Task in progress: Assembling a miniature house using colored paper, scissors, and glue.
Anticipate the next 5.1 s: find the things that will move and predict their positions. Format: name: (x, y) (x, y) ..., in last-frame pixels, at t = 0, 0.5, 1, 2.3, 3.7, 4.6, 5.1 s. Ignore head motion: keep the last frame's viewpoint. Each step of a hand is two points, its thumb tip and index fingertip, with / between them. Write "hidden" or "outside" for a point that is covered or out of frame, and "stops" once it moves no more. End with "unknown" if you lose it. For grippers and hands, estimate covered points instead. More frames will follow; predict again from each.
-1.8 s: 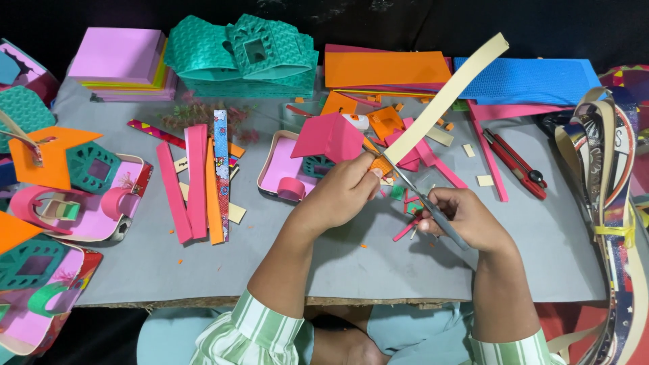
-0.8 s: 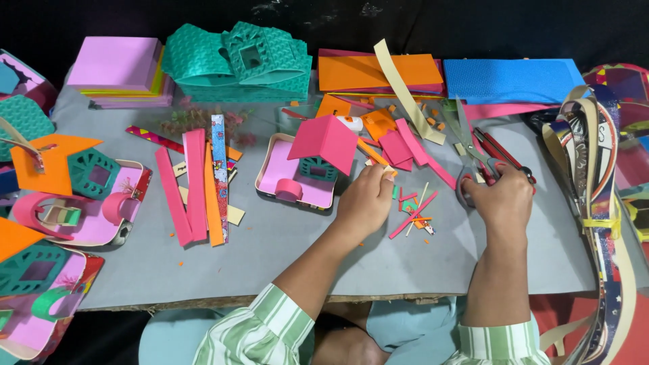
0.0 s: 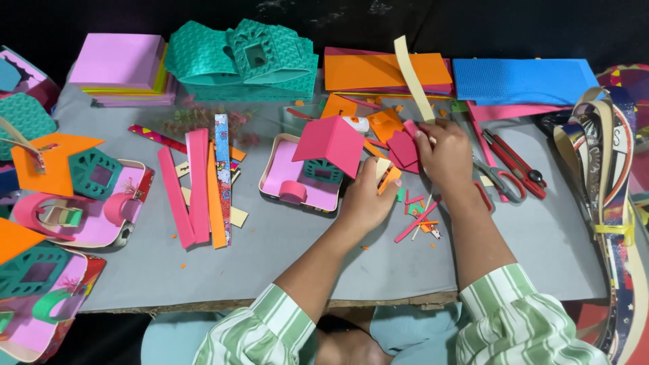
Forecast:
scissors with grey and red handles: (489, 172) (489, 172) (489, 172) (489, 172) (489, 172) (489, 172) (474, 171)
long cream strip with navy printed back: (415, 83) (451, 75) (468, 91) (360, 111) (350, 120) (380, 119) (414, 139)
short cream strip: (382, 168) (401, 196) (401, 177) (381, 166) (368, 177) (374, 172) (395, 166)
short orange foam strip: (390, 179) (407, 188) hidden (387, 218) stops
left hand: (397, 183)/(387, 169) (404, 200)/(399, 176) (408, 195)/(400, 168) (372, 141)/(382, 135) (336, 131)/(369, 126) (378, 146)/(392, 144) (393, 169)/(406, 175)
right hand: (417, 134)/(419, 126) (442, 140)/(451, 130) (437, 146)/(445, 150) (388, 191)/(390, 182) (388, 205)/(387, 199) (454, 165)/(451, 156) (484, 198)/(502, 185)

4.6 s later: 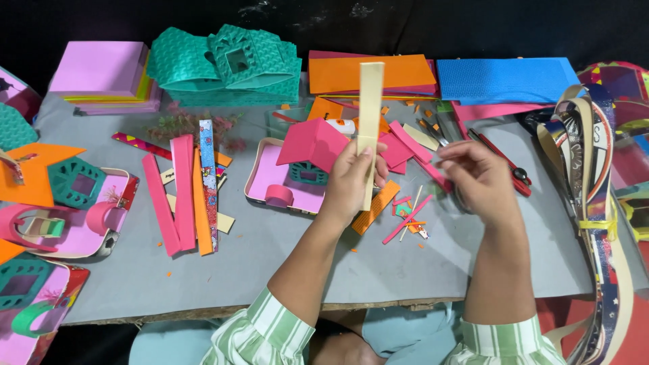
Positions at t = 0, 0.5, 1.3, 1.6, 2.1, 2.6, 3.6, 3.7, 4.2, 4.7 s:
scissors with grey and red handles: (446, 147) (464, 171) (455, 201) (453, 203) (435, 203) (437, 205) (474, 161) (478, 165) (487, 189) (487, 189)
long cream strip with navy printed back: (369, 122) (403, 141) (392, 130) (398, 134) (413, 147) (415, 147) (366, 122) stops
short cream strip: (365, 174) (386, 168) (377, 160) (380, 163) (390, 173) (388, 174) (376, 191) (380, 188) (387, 185) (451, 162)
short cream strip: hidden hidden hidden hidden hidden hidden hidden hidden (402, 191) (434, 164)
left hand: (368, 148)/(382, 146) (384, 171)/(397, 176) (377, 163)/(391, 166) (378, 169)/(393, 170) (385, 178)/(396, 185) (384, 178)/(394, 186) (384, 165)/(397, 166) (380, 165)/(392, 163) (394, 165)/(384, 149) (395, 177)/(397, 158)
right hand: (444, 166)/(441, 156) (475, 198)/(492, 184) (462, 224)/(457, 210) (462, 224)/(458, 209) (441, 224)/(442, 217) (438, 223)/(439, 215) (473, 185)/(505, 170) (472, 189)/(505, 173) (405, 189)/(407, 168) (442, 160)/(450, 147)

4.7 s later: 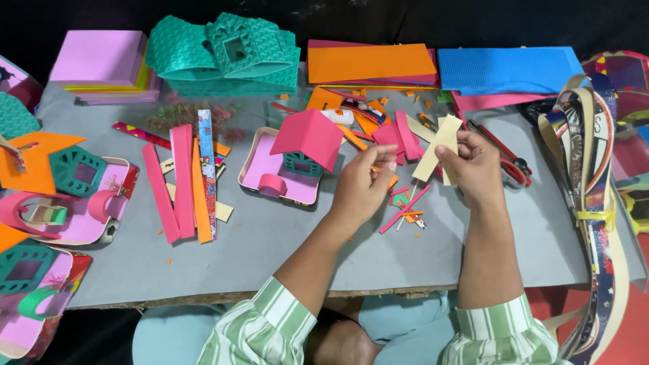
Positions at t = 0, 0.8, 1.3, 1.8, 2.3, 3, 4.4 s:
short cream strip: (449, 152) (416, 147) (386, 172) (389, 173) (391, 169) stops
short cream strip: (432, 154) (398, 161) (378, 160) (389, 158) stops
short orange foam strip: (385, 179) (373, 196) (372, 182) (379, 181) (381, 176) stops
left hand: (392, 167)/(395, 148) (379, 186)/(374, 176) (371, 169)/(363, 166) (380, 168)/(372, 177) (376, 169)/(370, 168) (381, 169)/(370, 162) (383, 169)/(372, 160)
right hand: (440, 150)/(448, 137) (408, 160)/(414, 155) (384, 175)/(390, 169) (387, 172)/(390, 167) (393, 166)/(396, 165) stops

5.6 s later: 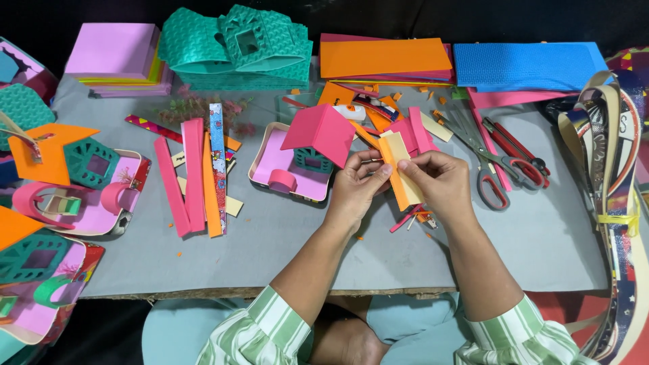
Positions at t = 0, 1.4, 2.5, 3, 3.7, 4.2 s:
scissors with grey and red handles: (484, 157) (485, 158) (459, 137) (425, 194) stops
short cream strip: (403, 167) (398, 186) (398, 152) (373, 114) (400, 114) (403, 118)
short orange foam strip: (394, 174) hidden (373, 210) stops
left hand: (392, 166)/(382, 154) (391, 188)/(395, 164) (389, 158)/(378, 112) (367, 123)/(350, 91) (399, 152)/(382, 110) (398, 153)/(386, 106)
right hand: (402, 165)/(407, 167) (520, 173)/(514, 160) (461, 185)/(458, 168) (420, 218)/(417, 213) (420, 216)/(419, 213) (426, 219)/(419, 215)

